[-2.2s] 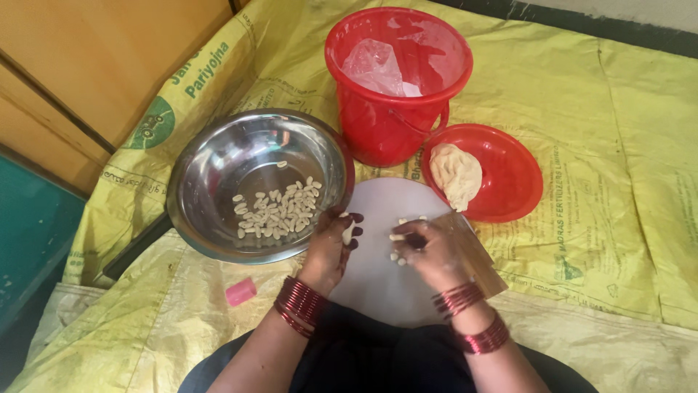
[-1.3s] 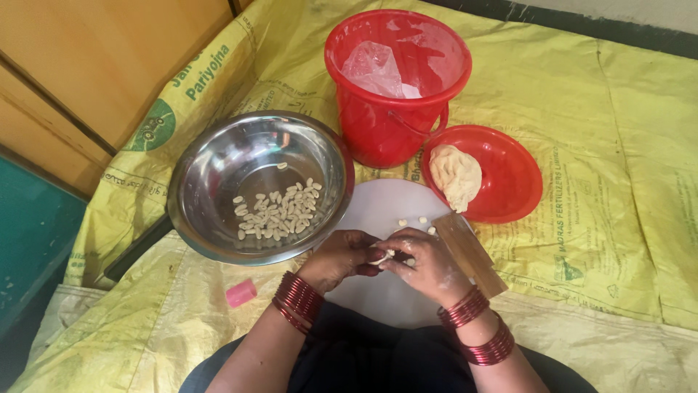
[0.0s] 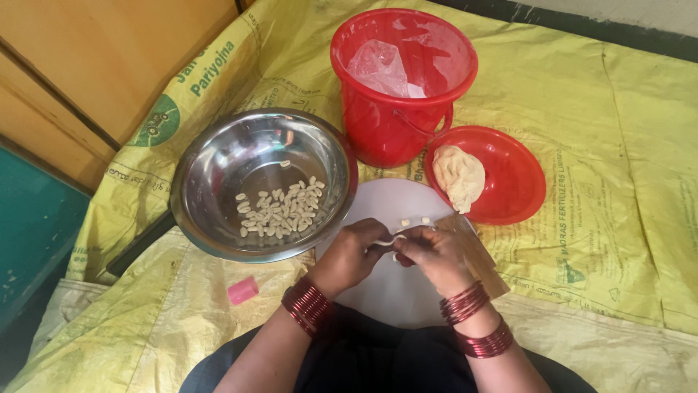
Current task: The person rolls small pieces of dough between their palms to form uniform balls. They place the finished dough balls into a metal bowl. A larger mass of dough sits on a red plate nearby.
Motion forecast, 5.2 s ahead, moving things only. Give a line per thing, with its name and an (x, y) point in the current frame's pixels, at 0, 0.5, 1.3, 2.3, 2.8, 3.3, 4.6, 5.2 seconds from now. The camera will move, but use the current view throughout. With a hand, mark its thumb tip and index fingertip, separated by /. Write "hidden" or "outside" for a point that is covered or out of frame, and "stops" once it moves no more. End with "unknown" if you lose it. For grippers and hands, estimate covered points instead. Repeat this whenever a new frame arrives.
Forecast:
small hand-sized piece of dough: (387, 241) (382, 235) hidden (366, 232) (367, 236) (355, 229) (369, 253) (366, 242)
tiny dough ball: hidden (395, 261) (369, 255) (357, 258) (357, 265) (350, 269) (393, 250) (396, 252)
left hand: (387, 249)/(388, 240) (373, 237)/(380, 229) (339, 218)/(384, 213) (312, 213)/(357, 203) (317, 215)/(358, 207) (303, 211)/(345, 196) (380, 230)/(389, 241) (384, 249)/(388, 252)
right hand: (401, 243)/(398, 241) (405, 257)/(399, 258) (384, 281)/(379, 228) (384, 298)/(366, 244) (387, 307)/(370, 251) (382, 313)/(360, 256) (386, 257)/(395, 217) (390, 257)/(395, 219)

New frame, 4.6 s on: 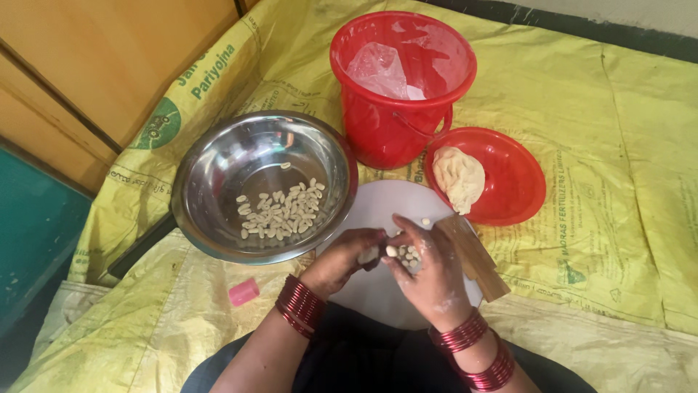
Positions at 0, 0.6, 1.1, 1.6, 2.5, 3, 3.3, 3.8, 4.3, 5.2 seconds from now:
small hand-sized piece of dough: (369, 254) (365, 243) (362, 234) (360, 250) hidden hidden hidden hidden hidden (385, 268)
tiny dough ball: (392, 251) (395, 253) (408, 248) hidden hidden hidden hidden hidden hidden hidden
left hand: (379, 231)/(389, 242) (384, 250)/(387, 253) (359, 227)/(368, 230) (368, 234)/(374, 226) (349, 210)/(363, 241) (340, 233)/(379, 213) (348, 235)/(394, 220) (339, 239)/(373, 219) (381, 255)/(412, 241) (388, 250)/(401, 259)
right hand: (385, 258)/(394, 218) (389, 258)/(393, 220) (415, 254)/(409, 240) (444, 228)/(441, 223) (428, 222)/(420, 217) (374, 278)/(386, 222) (389, 272)/(396, 219) (398, 274)/(389, 229) (447, 231)/(434, 207) (404, 243)/(387, 226)

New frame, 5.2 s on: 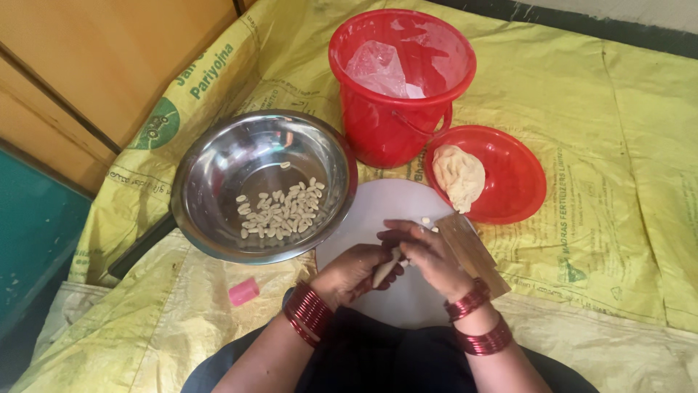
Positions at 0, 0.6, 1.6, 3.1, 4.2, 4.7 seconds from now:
small hand-sized piece of dough: (385, 269) (394, 260) (357, 217) (354, 238) (379, 242) (389, 246)
left hand: (389, 250)/(402, 259) (390, 265)/(389, 274) (361, 226)/(367, 212) (346, 220)/(353, 208) (384, 253)/(387, 236) (384, 240)/(390, 241)
right hand: (404, 243)/(387, 226) (404, 266)/(401, 258) (408, 251)/(401, 246) (378, 255)/(377, 247) (392, 258)/(387, 246) (394, 256)/(393, 240)

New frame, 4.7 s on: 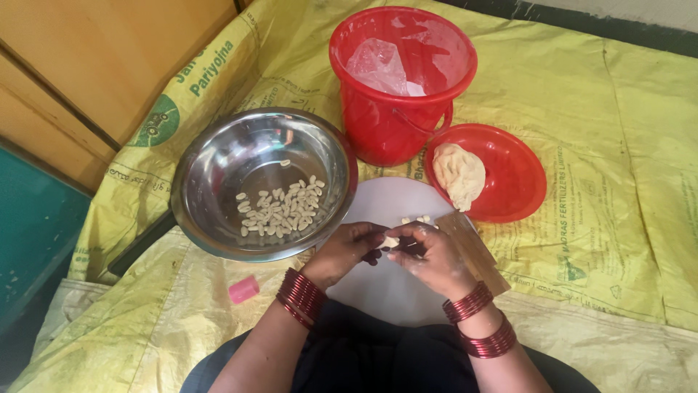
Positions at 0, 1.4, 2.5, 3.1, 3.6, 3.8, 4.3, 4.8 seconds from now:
small hand-sized piece of dough: (388, 242) (361, 227) (360, 227) (355, 228) (352, 229) (360, 231) (381, 235) (392, 252)
left hand: (383, 236)/(390, 238) (317, 209)/(360, 200) (313, 213)/(354, 198) (321, 216)/(361, 206) (332, 212)/(352, 206) (359, 226)/(366, 217) (382, 240)/(384, 233) (385, 246)/(386, 242)
right hand: (394, 253)/(392, 236) (367, 303)/(359, 242) (376, 301)/(362, 237) (371, 290)/(362, 235) (376, 253)/(379, 232) (425, 232)/(424, 225) (432, 230)/(432, 223) (392, 256)/(387, 239)

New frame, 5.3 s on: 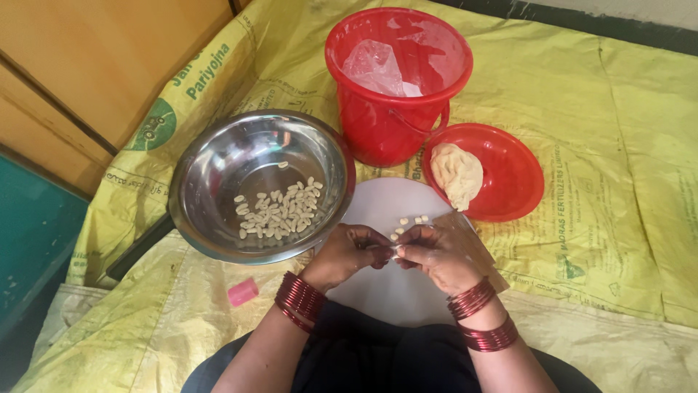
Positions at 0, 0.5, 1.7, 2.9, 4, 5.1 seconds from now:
small hand-sized piece of dough: (394, 251) (395, 242) (373, 222) (345, 212) (365, 221) (394, 249)
left hand: (387, 252)/(388, 249) (385, 248)/(387, 244) (310, 216)/(360, 199) (294, 210)/(338, 192) (363, 223)/(357, 209) (384, 245)/(386, 238)
right hand: (402, 250)/(398, 243) (396, 250)/(398, 242) (367, 286)/(357, 233) (371, 313)/(352, 253) (399, 242)/(401, 231) (388, 254)/(388, 243)

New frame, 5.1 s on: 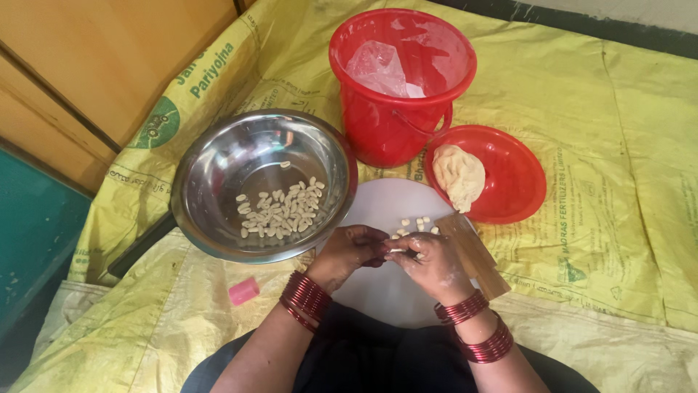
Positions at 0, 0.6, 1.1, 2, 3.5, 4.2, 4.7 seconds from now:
small hand-sized piece of dough: (394, 250) (391, 246) hidden hidden (348, 229) hidden hidden
left hand: (384, 247)/(386, 239) (380, 246)/(382, 243) (388, 250)/(393, 241) (389, 252)/(396, 244) (298, 210)/(343, 198) (319, 220)/(364, 213) (322, 219)/(370, 213)
right hand: (388, 255)/(388, 244) (388, 250)/(390, 241) (407, 242)/(402, 244) (409, 245)/(406, 242) (359, 316)/(343, 256) (384, 300)/(371, 246) (379, 292)/(370, 237)

